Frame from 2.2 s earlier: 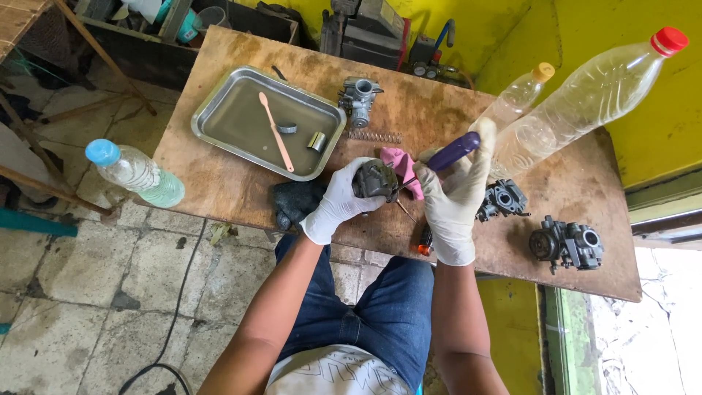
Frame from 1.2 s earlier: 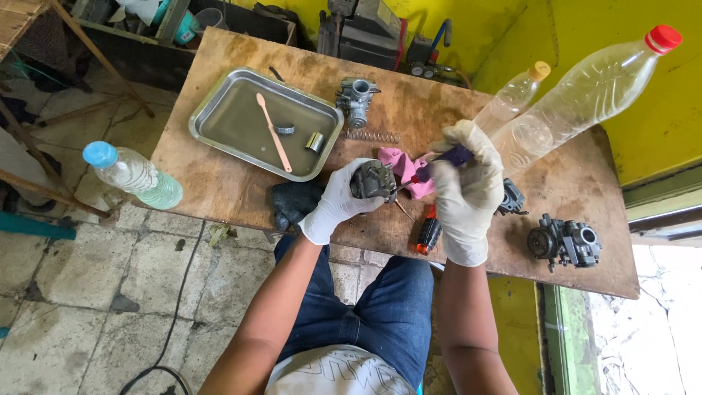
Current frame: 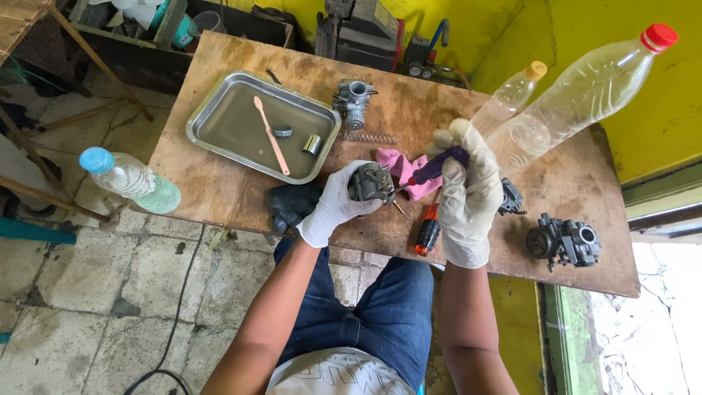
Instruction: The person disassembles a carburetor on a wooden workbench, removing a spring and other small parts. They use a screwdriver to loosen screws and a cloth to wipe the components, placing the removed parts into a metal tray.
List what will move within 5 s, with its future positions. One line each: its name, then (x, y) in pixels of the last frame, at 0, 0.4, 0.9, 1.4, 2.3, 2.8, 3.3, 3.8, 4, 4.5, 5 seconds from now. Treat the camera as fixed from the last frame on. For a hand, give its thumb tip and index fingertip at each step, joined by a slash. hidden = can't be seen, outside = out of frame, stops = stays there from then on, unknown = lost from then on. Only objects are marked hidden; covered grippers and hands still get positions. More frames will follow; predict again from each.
purple-handled screwdriver: (434, 168) (434, 170) (431, 169) (430, 170) (434, 167) (436, 169) (434, 167) (443, 171) (466, 182) (409, 193) (407, 194)
right hand: (447, 159)/(455, 126) (443, 160)/(445, 137) (433, 161)/(470, 127) (432, 155)/(445, 138) (447, 155)/(449, 126) (434, 161)/(456, 122) (435, 161)/(451, 123) (464, 171)/(475, 128) (466, 173)/(465, 139) (391, 200)/(396, 189) (391, 199)/(397, 188)

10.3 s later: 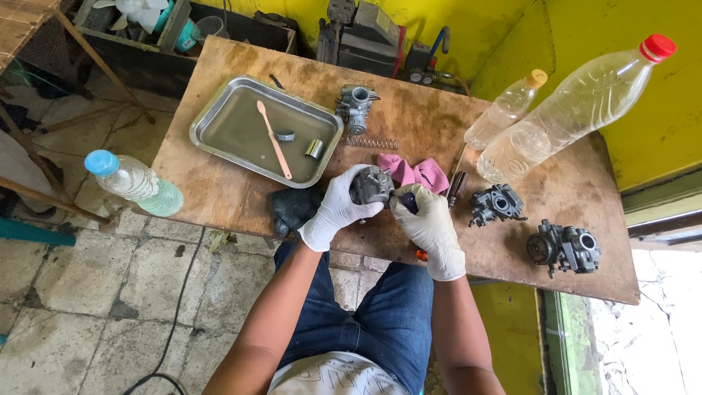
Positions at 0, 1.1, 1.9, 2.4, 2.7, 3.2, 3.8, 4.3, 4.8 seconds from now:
purple-handled screwdriver: (409, 202) (409, 201) (411, 200) (414, 200) (413, 200) (413, 201) (412, 201) (446, 193) (422, 199)
right hand: (389, 203)/(394, 196) (390, 202)/(394, 194) (394, 204)/(396, 195) (397, 205)/(396, 195) (396, 204)/(396, 196) (395, 206)/(396, 197) (393, 204)/(395, 195) (422, 180)/(423, 177) (437, 183)/(424, 180)

